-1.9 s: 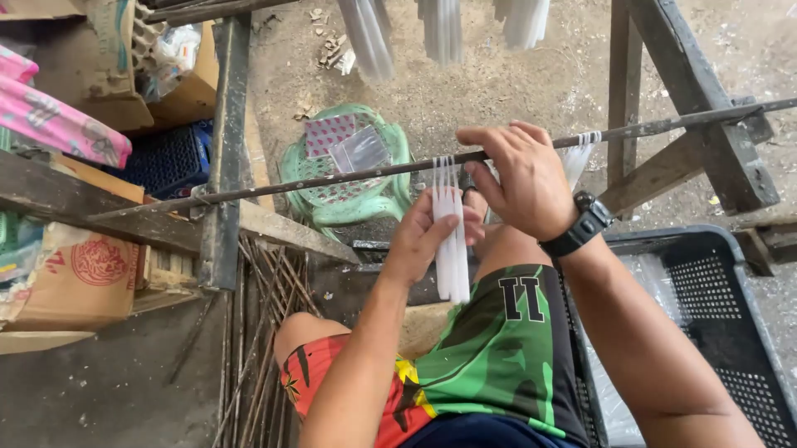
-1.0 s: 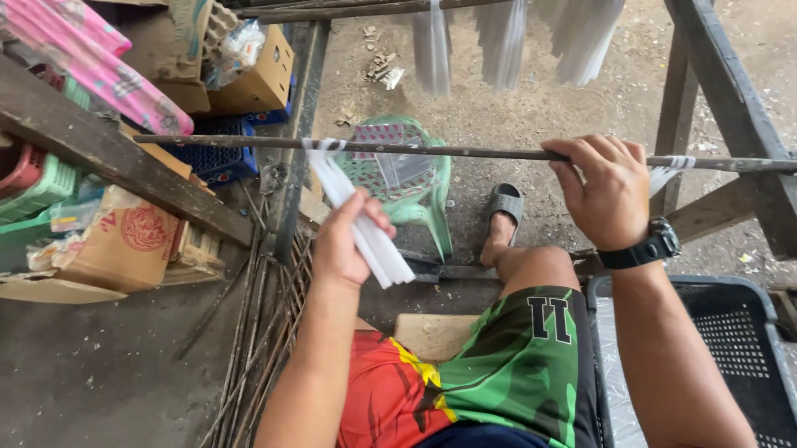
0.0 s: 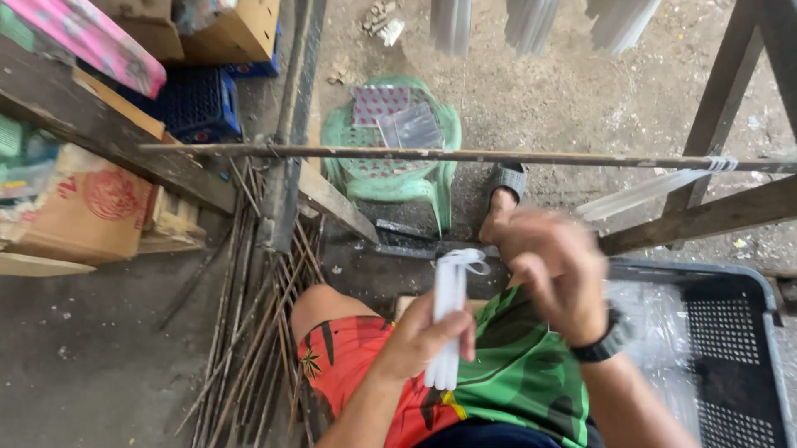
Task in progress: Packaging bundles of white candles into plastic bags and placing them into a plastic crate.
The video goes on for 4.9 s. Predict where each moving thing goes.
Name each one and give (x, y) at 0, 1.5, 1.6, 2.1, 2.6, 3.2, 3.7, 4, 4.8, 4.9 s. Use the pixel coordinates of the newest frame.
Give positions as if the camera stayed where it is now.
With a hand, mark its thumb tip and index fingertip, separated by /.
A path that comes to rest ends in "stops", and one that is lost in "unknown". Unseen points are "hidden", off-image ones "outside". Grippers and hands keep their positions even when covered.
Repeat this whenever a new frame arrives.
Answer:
bundle of white candles: (447, 321) (429, 263) (428, 259) (424, 262) (423, 255) (405, 248) (446, 280) (336, 244) (480, 297) (483, 293)
clear plastic bag: (410, 129) (410, 129) (406, 135) (407, 134) (401, 130) (468, 266) (464, 348) (432, 316) (493, 320) (494, 319)
left hand: (468, 317)/(469, 322) (436, 272)/(433, 278) (434, 272)/(432, 277) (432, 272)/(430, 276) (430, 270)/(428, 275) (419, 267)/(413, 265) (451, 308)/(442, 294) (375, 270)/(370, 266) (490, 335)/(475, 322) (498, 333)/(477, 320)
right hand: (519, 263)/(500, 245) (397, 156)/(395, 144) (419, 144)/(423, 142) (358, 175)/(360, 157) (371, 121)/(367, 124) (480, 251)/(475, 245) (463, 350)/(460, 326) (491, 348)/(487, 344) (485, 310)/(496, 319) (495, 305)/(492, 320)

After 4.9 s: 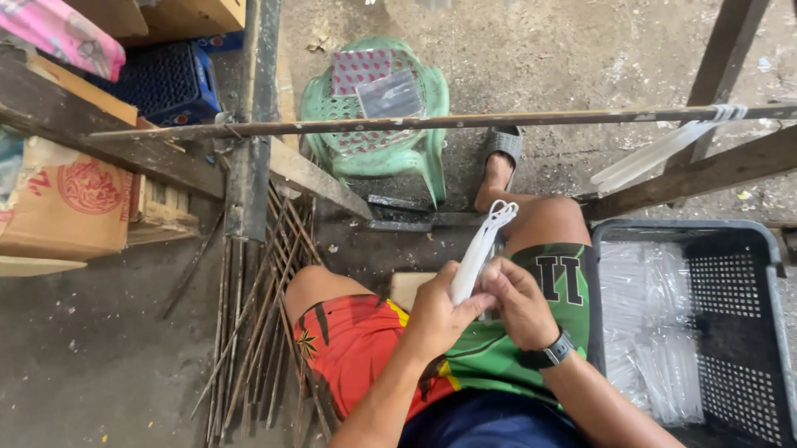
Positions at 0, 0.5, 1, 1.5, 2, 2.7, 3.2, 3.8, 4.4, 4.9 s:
bundle of white candles: (474, 259) (431, 242) (466, 300) (462, 312) (453, 291) (449, 265) (480, 277) (492, 263) (493, 274) (498, 264)
clear plastic bag: (489, 284) (467, 273) (491, 226) (481, 230) (462, 254) (447, 260) (476, 274) (486, 264) (488, 275) (493, 267)
left hand: (492, 298)/(470, 286) (449, 275)/(442, 273) (472, 325)/(471, 321) (480, 317)/(484, 313) (435, 268)/(454, 279) (417, 267)/(454, 265) (477, 338)/(474, 299) (487, 339)/(476, 313) (475, 335)/(461, 335) (435, 301)/(446, 306)
right hand: (488, 270)/(486, 285) (488, 276)/(489, 270) (501, 240)/(493, 233) (465, 275)/(455, 269) (465, 269)/(458, 266) (495, 258)/(483, 244) (494, 253)/(482, 235) (495, 254)/(490, 236) (495, 260)/(481, 248) (516, 250)/(500, 232)

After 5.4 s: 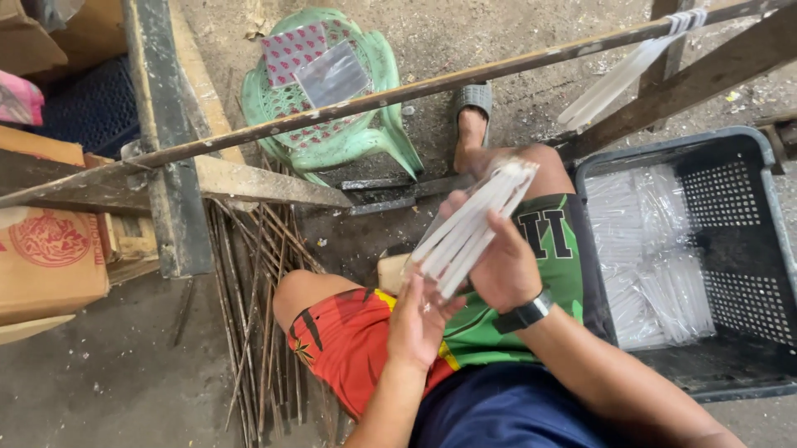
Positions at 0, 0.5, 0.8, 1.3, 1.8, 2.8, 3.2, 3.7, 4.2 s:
bundle of white candles: (473, 228) (417, 295) (442, 282) (509, 254) (741, 285) (653, 299) (646, 297) (646, 297) hidden
long thin wooden rod: (405, 92) (405, 92) (405, 92) (405, 92) (405, 92) (405, 92) (405, 92) (405, 92) (473, 68)
clear plastic bag: (471, 230) (417, 292) (444, 264) (509, 241) (748, 285) (656, 298) (648, 295) (648, 295) hidden
left hand: (418, 274)/(433, 255) (402, 294)/(413, 272) (337, 259)/(325, 221) (464, 292)/(464, 278) (447, 266)/(441, 259) (435, 268)/(427, 266) (437, 267)/(431, 267) (461, 263)/(456, 263) (427, 148)/(395, 104)
right hand: (490, 214)/(463, 194) (455, 325)/(422, 260) (442, 263)/(421, 248) (526, 237)/(501, 224) (764, 285)/(766, 273) (626, 286)/(639, 276) (614, 279)/(627, 266) (637, 213)/(625, 205) (626, 44)/outside

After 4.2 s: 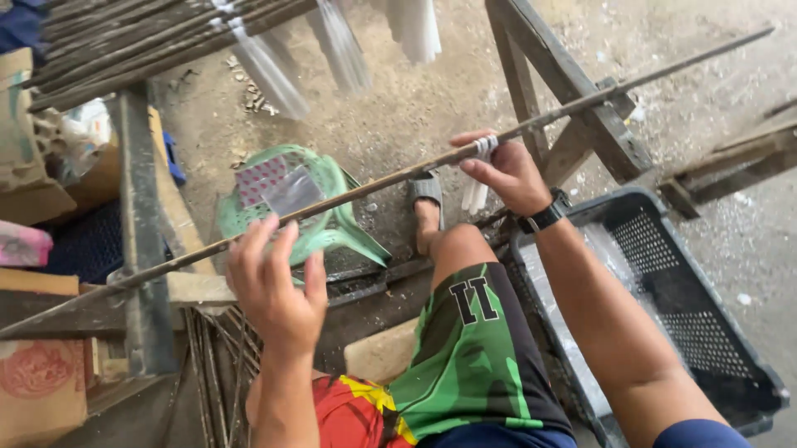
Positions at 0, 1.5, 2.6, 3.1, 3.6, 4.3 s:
bundle of white candles: (477, 180) (386, 284) (340, 296) (335, 295) stops
clear plastic bag: (291, 194) (291, 194) (291, 194) (293, 195) (275, 193) (269, 193)
left hand: (318, 252)/(293, 226) (203, 433)/(212, 429) (338, 301)/(351, 298) (334, 295)/(342, 296) (333, 296)/(342, 297) (330, 296)/(339, 289)
right hand: (454, 164)/(448, 137) (377, 203)/(365, 217) (307, 169)/(305, 169) (312, 178)/(315, 180) (291, 171)/(293, 172) (279, 174)/(274, 168)

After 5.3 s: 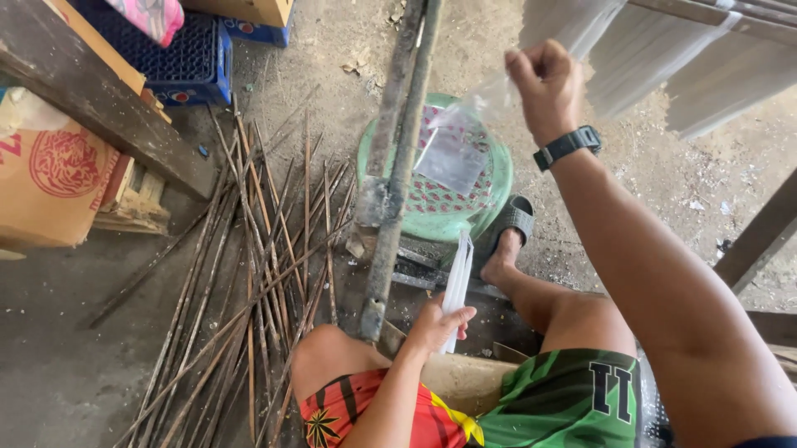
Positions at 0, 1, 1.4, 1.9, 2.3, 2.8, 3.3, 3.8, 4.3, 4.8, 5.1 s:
bundle of white candles: (456, 296) (522, 363) (507, 354) (551, 376) (520, 371) (558, 389) (528, 424) (519, 421) (524, 394) (525, 347) (598, 420)
clear plastic bag: (479, 106) (553, 407) (545, 383) (572, 376) (565, 374) (584, 352) (583, 354) (583, 355) (526, 359) (519, 342) (589, 416)
left hand: (475, 310)/(465, 308) (556, 399)/(544, 400) (545, 380)/(533, 379) (590, 411)/(571, 405) (553, 402)/(544, 398) (565, 436)/(548, 422) (543, 447)/(536, 443) (545, 443)/(537, 433) (518, 371)/(523, 381) (498, 366)/(516, 366) (564, 436)/(578, 430)
right hand: (510, 53)/(520, 73) (575, 398)/(575, 396) (565, 409)/(562, 405) (572, 396)/(564, 406) (585, 382)/(595, 368) (591, 371)/(591, 362) (584, 380)/(573, 362) (571, 385)/(561, 368) (538, 374)/(528, 364) (559, 442)/(547, 447) (631, 410)/(583, 370)

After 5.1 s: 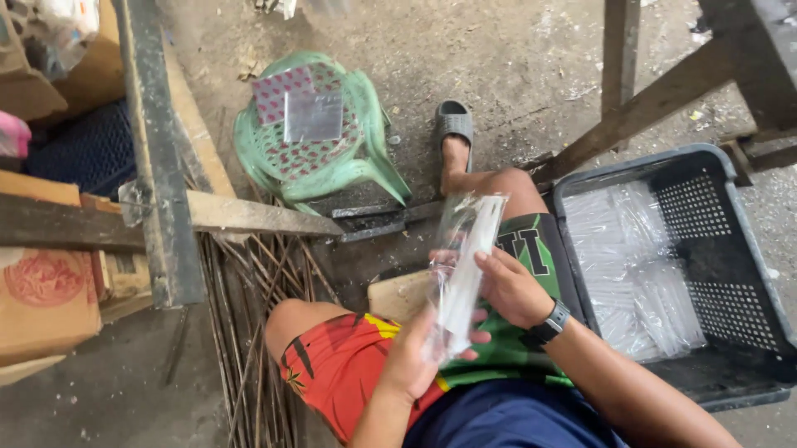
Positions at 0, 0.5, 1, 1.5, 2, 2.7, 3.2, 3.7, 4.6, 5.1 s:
bundle of white candles: (467, 276) (476, 276) (486, 278) (492, 253) (514, 272) (591, 299) (695, 299) (629, 339) (624, 324) (622, 324)
clear plastic bag: (463, 276) (473, 278) (485, 281) (489, 253) (506, 270) (585, 289) (697, 297) (635, 338) (631, 323) (627, 321)
left hand: (433, 304)/(468, 292) (472, 340)/(475, 327) (477, 335)/(476, 320) (475, 328)/(483, 335) (452, 304)/(458, 280) (559, 269)/(555, 229) (580, 259)/(557, 232) (555, 292)/(546, 278) (559, 268)/(541, 264) (488, 286)/(482, 279)
right hand: (477, 254)/(448, 240) (481, 263)/(461, 230) (491, 250)/(481, 238) (520, 227)/(505, 198) (656, 227)/(637, 191) (565, 296)/(562, 302) (718, 300)/(699, 281) (663, 328)/(652, 333) (595, 319)/(609, 307) (582, 313)/(600, 311)

